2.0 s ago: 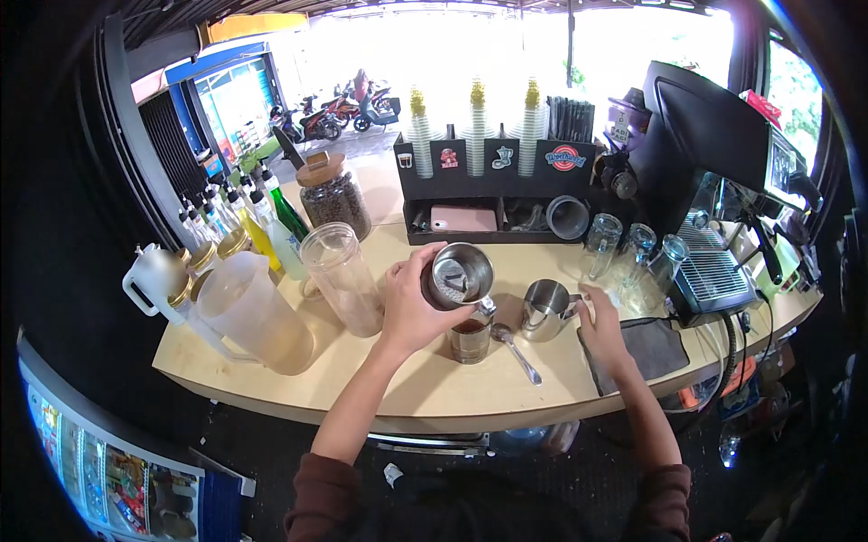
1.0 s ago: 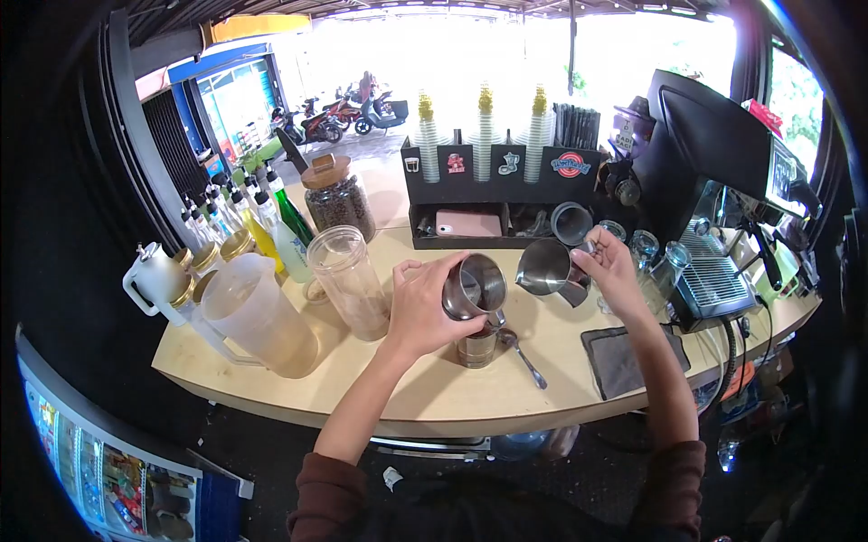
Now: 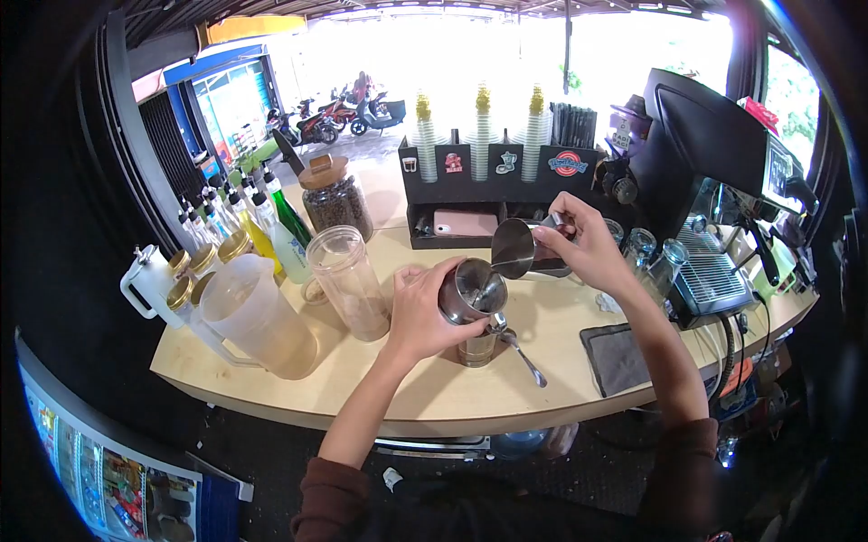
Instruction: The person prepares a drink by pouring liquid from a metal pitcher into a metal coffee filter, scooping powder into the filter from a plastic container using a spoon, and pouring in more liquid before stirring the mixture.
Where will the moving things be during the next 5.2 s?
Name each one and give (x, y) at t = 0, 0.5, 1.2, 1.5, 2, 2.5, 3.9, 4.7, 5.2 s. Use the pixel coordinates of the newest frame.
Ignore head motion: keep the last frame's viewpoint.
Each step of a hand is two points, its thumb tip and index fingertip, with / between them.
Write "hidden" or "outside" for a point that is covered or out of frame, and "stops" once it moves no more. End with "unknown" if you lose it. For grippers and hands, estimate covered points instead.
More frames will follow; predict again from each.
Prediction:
small metal pitcher: (526, 249) (512, 240) (553, 262) (558, 306) (559, 313) (553, 326) stops
clear plastic powder container: (349, 282) (349, 282) (349, 282) (349, 282) (349, 282) (349, 282) (377, 279) (386, 288) (382, 288)
left hand: (481, 325)/(462, 261) (482, 322)/(456, 264) (477, 315)/(448, 260) (478, 310)/(447, 254) (485, 311)/(451, 251) (483, 320)/(453, 266) (373, 321)/(338, 276) stops
right hand: (535, 232)/(556, 228) (520, 222)/(545, 219) (571, 240)/(584, 245) (579, 286)/(589, 293) (584, 300)/(589, 309) (587, 309)/(598, 294) (364, 257)/(361, 259) (368, 311)/(365, 296) (363, 288)/(371, 288)

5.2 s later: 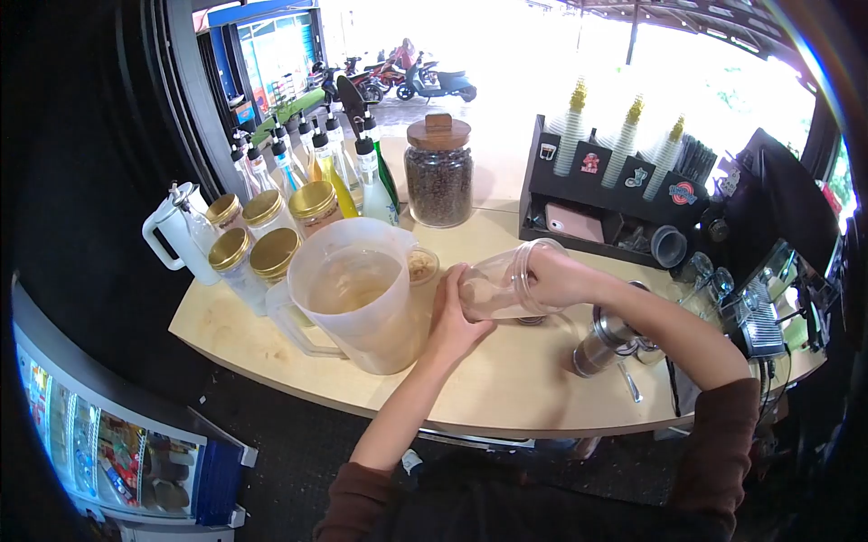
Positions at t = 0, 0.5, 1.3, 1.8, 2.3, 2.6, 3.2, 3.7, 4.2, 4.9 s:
clear plastic powder container: (510, 283) (506, 283) (502, 280) (499, 278) (492, 270) (483, 262) (474, 261) stops
white plastic spoon: hidden hidden (513, 293) (518, 284) (526, 264) (560, 243) (681, 294) (680, 304) (674, 292) (673, 316)
right hand: (517, 287)/(519, 288) (528, 295)/(525, 291) (534, 287)/(524, 287) (539, 279)/(528, 276) (548, 267)/(541, 264) (590, 248)/(581, 248) (698, 308)/(691, 296) (695, 319)/(691, 305) (686, 308)/(684, 294) (688, 331)/(683, 317)

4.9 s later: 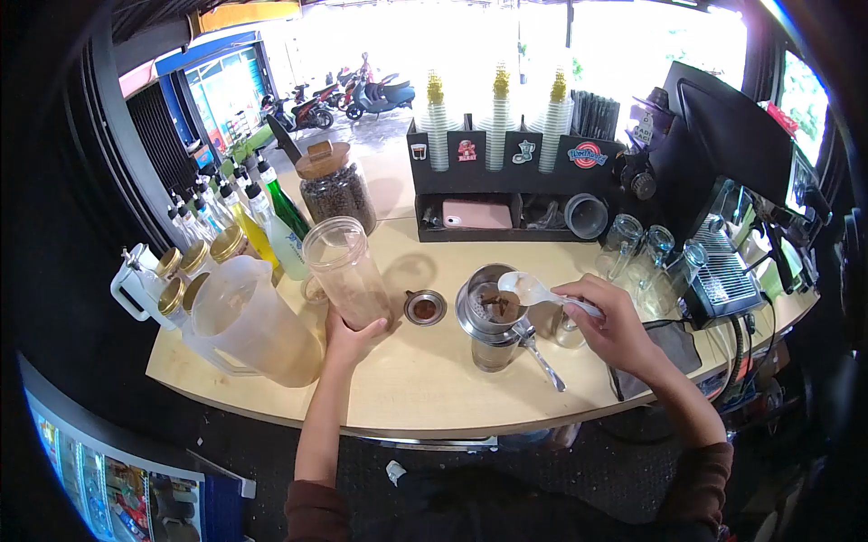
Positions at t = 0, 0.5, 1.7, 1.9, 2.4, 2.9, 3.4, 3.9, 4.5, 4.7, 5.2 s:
small metal pitcher: (568, 327) (568, 327) (568, 327) (568, 327) (579, 317) (584, 318) (596, 286) (563, 261) (549, 260) stops
white plastic spoon: (545, 294) (377, 231) hidden hidden hidden hidden hidden hidden hidden hidden hidden
left hand: (384, 322)/(350, 286) (387, 329)/(342, 286) (463, 344)/(432, 301) (504, 329)/(474, 266) (516, 340)/(493, 281) (512, 348)/(491, 286) stops
right hand: (571, 309)/(560, 293) (403, 230)/(393, 221) (608, 305)/(604, 296) (612, 307)/(607, 306) (607, 311)/(606, 321) (613, 309)/(616, 318) (627, 264)/(637, 267) (581, 230)/(600, 229) (560, 232)/(581, 230) stops

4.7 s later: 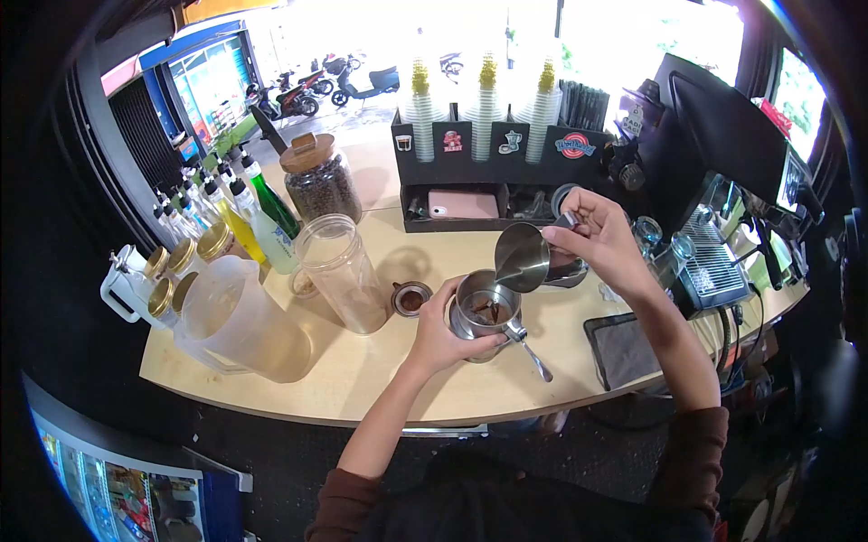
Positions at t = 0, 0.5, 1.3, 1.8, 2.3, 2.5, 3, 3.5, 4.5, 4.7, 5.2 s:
small metal pitcher: (534, 259) (542, 257) (541, 247) (548, 254) (568, 279) (561, 289) (570, 284) stops
metal spoon: (534, 358) (534, 358) (534, 358) (534, 358) (534, 358) (534, 358) (534, 358) (541, 320) (492, 296) (494, 298) (492, 304)
right hand: (545, 233)/(567, 227) (550, 229)/(572, 226) (547, 217)/(570, 215) (549, 216)/(576, 214) (579, 242)/(591, 247) (577, 263)/(586, 268) (593, 278)/(599, 278) (557, 337)/(557, 336) (524, 309)/(518, 298) (529, 305)/(519, 295) (516, 317)/(517, 308)

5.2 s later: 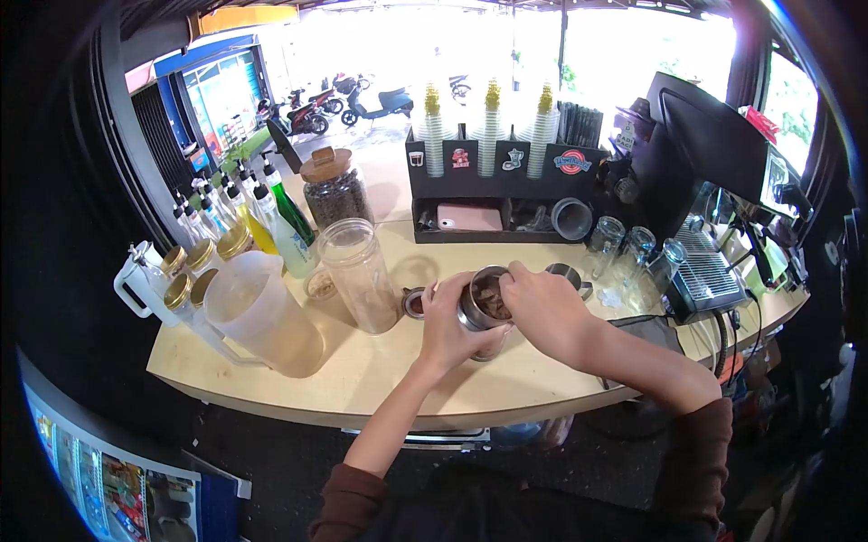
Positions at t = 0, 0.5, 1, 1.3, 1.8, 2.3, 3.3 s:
left hand: (505, 331)/(475, 279) (493, 326)/(472, 257) (488, 330)/(486, 263) (496, 328)/(490, 263) (493, 331)/(491, 263) (494, 328)/(494, 261) (491, 326)/(484, 267)
right hand: (517, 308)/(518, 300) (533, 297)/(515, 277) (531, 319)/(515, 298) (522, 323)/(515, 304) (532, 323)/(514, 305) (532, 307)/(528, 297) (528, 322)/(524, 313)

